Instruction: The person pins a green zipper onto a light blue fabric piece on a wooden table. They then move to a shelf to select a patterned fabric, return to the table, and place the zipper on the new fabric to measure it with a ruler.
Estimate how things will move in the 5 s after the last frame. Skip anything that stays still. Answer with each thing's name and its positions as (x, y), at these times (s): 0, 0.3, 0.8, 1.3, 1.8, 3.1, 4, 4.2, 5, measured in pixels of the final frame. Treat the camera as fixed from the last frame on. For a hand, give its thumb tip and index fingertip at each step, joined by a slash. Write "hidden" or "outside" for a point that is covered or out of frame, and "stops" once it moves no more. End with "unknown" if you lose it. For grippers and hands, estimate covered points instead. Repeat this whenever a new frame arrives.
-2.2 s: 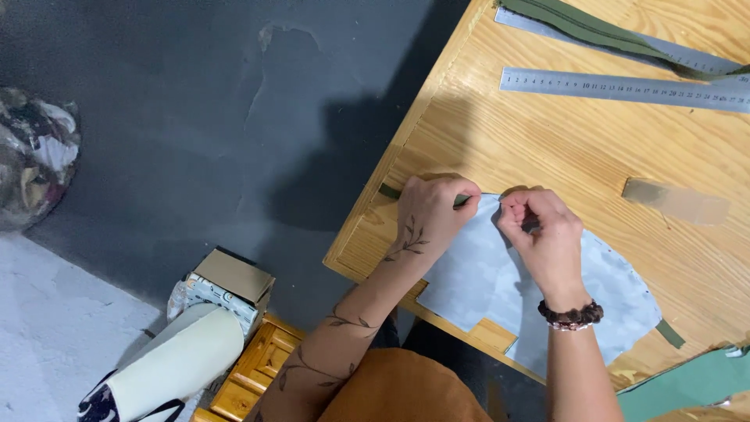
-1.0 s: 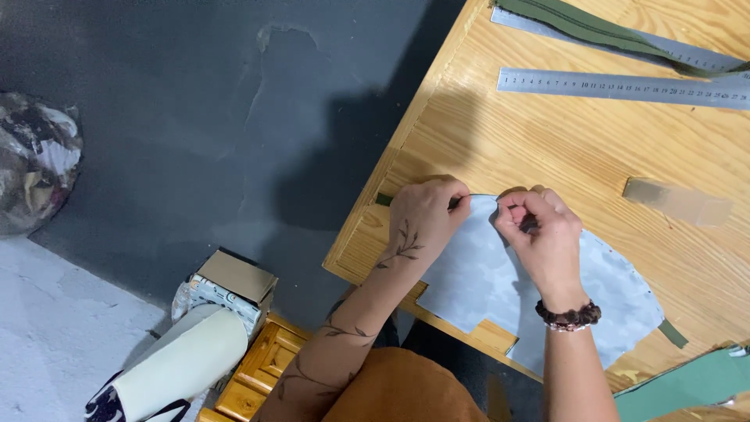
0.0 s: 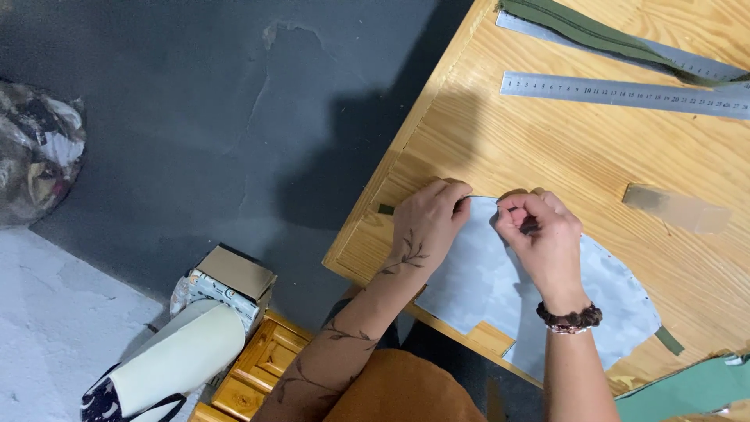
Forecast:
light blue fabric piece with green zipper: (525, 284) (525, 284) (526, 284) (528, 285) (529, 287) (534, 288) (543, 295) (542, 303) (555, 306)
left hand: (466, 204)/(465, 202) (468, 200)/(464, 200) (466, 202)/(467, 198) (468, 192)/(465, 196) (463, 210)/(460, 217) (436, 205)/(446, 183) (454, 264)/(454, 221) (451, 270)/(454, 227) (471, 331)/(493, 302)
right hand: (500, 213)/(499, 210) (502, 213)/(501, 210) (500, 213)/(500, 210) (501, 212)/(501, 209) (492, 209)/(495, 208) (485, 206)/(520, 207) (461, 239)/(454, 214) (460, 244)/(453, 217) (566, 315)/(567, 304)

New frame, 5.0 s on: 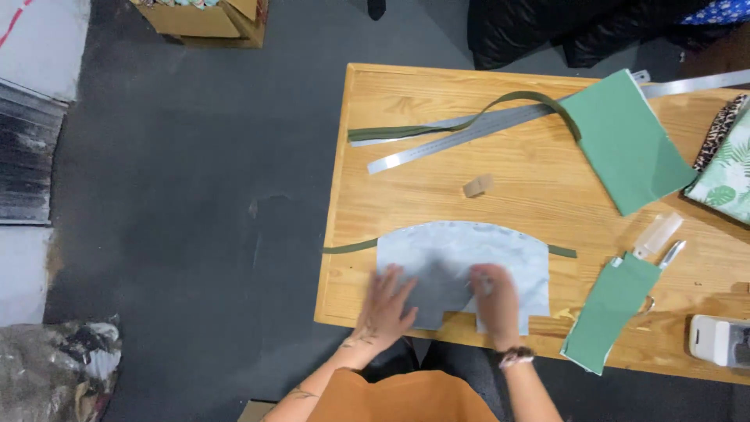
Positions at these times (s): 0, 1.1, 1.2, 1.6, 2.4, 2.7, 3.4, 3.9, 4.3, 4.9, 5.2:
light blue fabric piece with green zipper: (462, 270) (470, 272) (471, 273) (471, 273) (468, 270) (488, 267) (474, 269) (485, 274) (492, 278) (475, 265) (475, 270)
left hand: (416, 307)/(415, 279) (458, 270)/(438, 252) (458, 258)/(431, 236) (459, 248)/(430, 225) (536, 257)/(517, 225) (564, 262)/(557, 230) (395, 271)/(373, 260) (413, 273)/(409, 269) (421, 278)/(419, 277) (501, 305)/(511, 293) (548, 318)/(565, 291)
right hand: (475, 274)/(474, 268) (510, 181)/(501, 180) (506, 183)/(496, 180) (533, 200)/(529, 196) (552, 290)/(544, 287) (563, 290)/(555, 289) (564, 292)/(574, 289) (427, 295)/(432, 282) (424, 292)/(433, 279) (566, 291)/(570, 289) (573, 292)/(578, 288)

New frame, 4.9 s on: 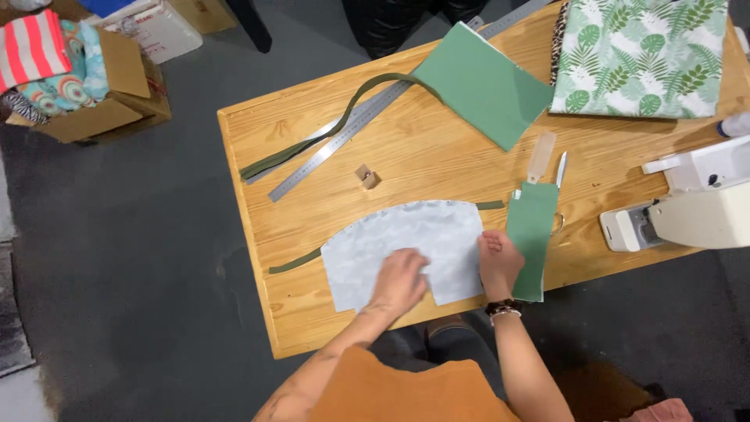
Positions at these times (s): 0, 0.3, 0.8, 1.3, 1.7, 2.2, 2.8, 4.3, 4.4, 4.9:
light blue fabric piece with green zipper: (401, 249) (401, 253) (395, 248) (399, 260) (399, 260) (399, 260) (399, 260) (512, 296) (590, 320) outside
left hand: (422, 277)/(427, 263) (471, 272)/(476, 240) (451, 240)/(453, 230) (339, 223)/(327, 211) (319, 282)/(311, 273) (305, 288)/(296, 279) (284, 291)/(262, 278) (450, 325)/(443, 307) (533, 342)/(537, 308) outside
right hand: (480, 240)/(484, 236) (483, 239)/(487, 233) (475, 243)/(476, 237) (371, 175)/(366, 174) (395, 176)/(392, 162) (461, 174)/(462, 165) (436, 180)/(423, 172) (556, 319)/(555, 304) (617, 349)/(616, 333) outside

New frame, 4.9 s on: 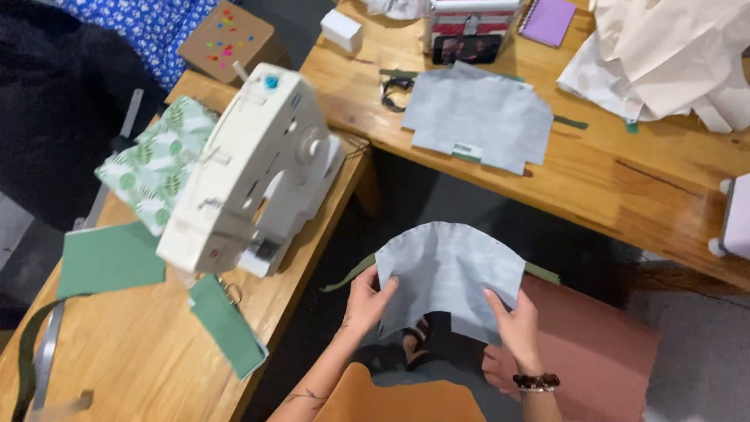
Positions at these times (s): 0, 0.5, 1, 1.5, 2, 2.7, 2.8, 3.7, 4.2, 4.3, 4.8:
light blue fabric piece with green zipper: (449, 277) (491, 160) (478, 149) (476, 144) (475, 146) (476, 140) (475, 142) (489, 100) (481, 103) stops
left hand: (394, 280)/(399, 276) (432, 145)/(429, 147) (427, 136)/(422, 135) (426, 131)/(422, 131) (426, 128)/(423, 128) (432, 116)/(421, 124) (430, 112)/(421, 123) (434, 83)/(425, 72) (440, 166)/(438, 161) (444, 199)/(442, 192) (387, 315)/(375, 309)
right hand: (488, 291)/(496, 278) (542, 163)/(555, 174) (458, 68)/(454, 52) (467, 68)/(481, 53) (491, 73)/(503, 57) (539, 103)/(547, 100) (526, 121)/(539, 109) (513, 89)/(526, 72) (469, 122)/(479, 101) (475, 127)/(481, 106) (384, 274)/(367, 256)

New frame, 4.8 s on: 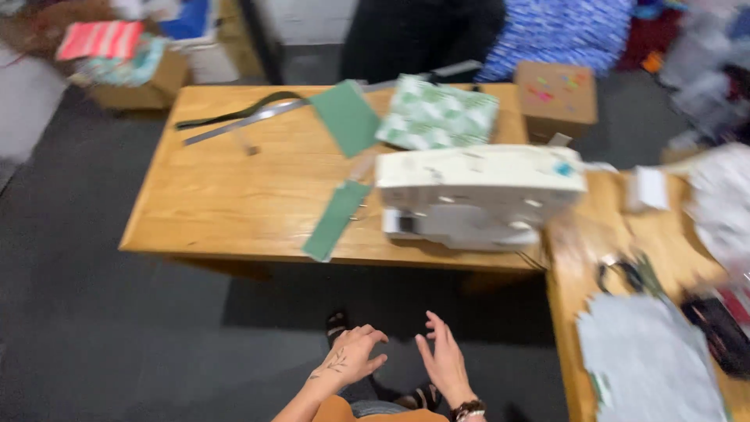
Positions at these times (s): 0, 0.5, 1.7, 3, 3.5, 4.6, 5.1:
plain green fabric sheet: (346, 117) (346, 117) (346, 117) (341, 114) (319, 87) (255, 182) (245, 190)
left hand: (385, 357)/(386, 342) (219, 307)/(221, 298) (265, 197)/(269, 192) (255, 199)/(258, 197) (284, 169)/(290, 169) (203, 197)/(205, 198) (208, 206)/(210, 204)
right hand: (419, 338)/(428, 313) (268, 243)/(269, 240) (359, 132)/(376, 120) (357, 123)/(367, 127) (340, 94)/(343, 90) (289, 182)/(283, 182) (264, 199)/(282, 187)

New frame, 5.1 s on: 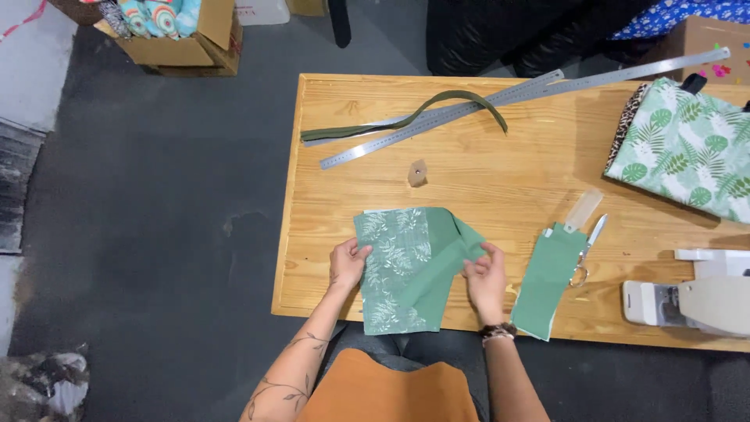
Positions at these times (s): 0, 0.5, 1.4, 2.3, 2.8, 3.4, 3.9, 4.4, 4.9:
plain green fabric sheet: (443, 252) (512, 266) (530, 272) (518, 271) stops
green fabric with white fern print: (389, 267) (373, 257) (354, 253) (353, 257) (350, 258) (344, 259) (359, 253) (359, 258) (360, 264)
left hand: (366, 251)/(365, 246) (311, 237)/(308, 230) (287, 244)/(275, 229) (356, 284)/(347, 246) (303, 268)/(276, 250) (295, 266)/(284, 256) (346, 252)/(344, 256) (334, 273)/(329, 264) (337, 269)/(332, 265)
right hand: (468, 264)/(485, 245) (585, 286)/(589, 268) (458, 282)/(475, 258) (415, 282)/(424, 280) (419, 266)/(426, 260) (401, 256)/(414, 242) (396, 261)/(409, 245) (407, 257)/(409, 253) (390, 289)/(398, 278)

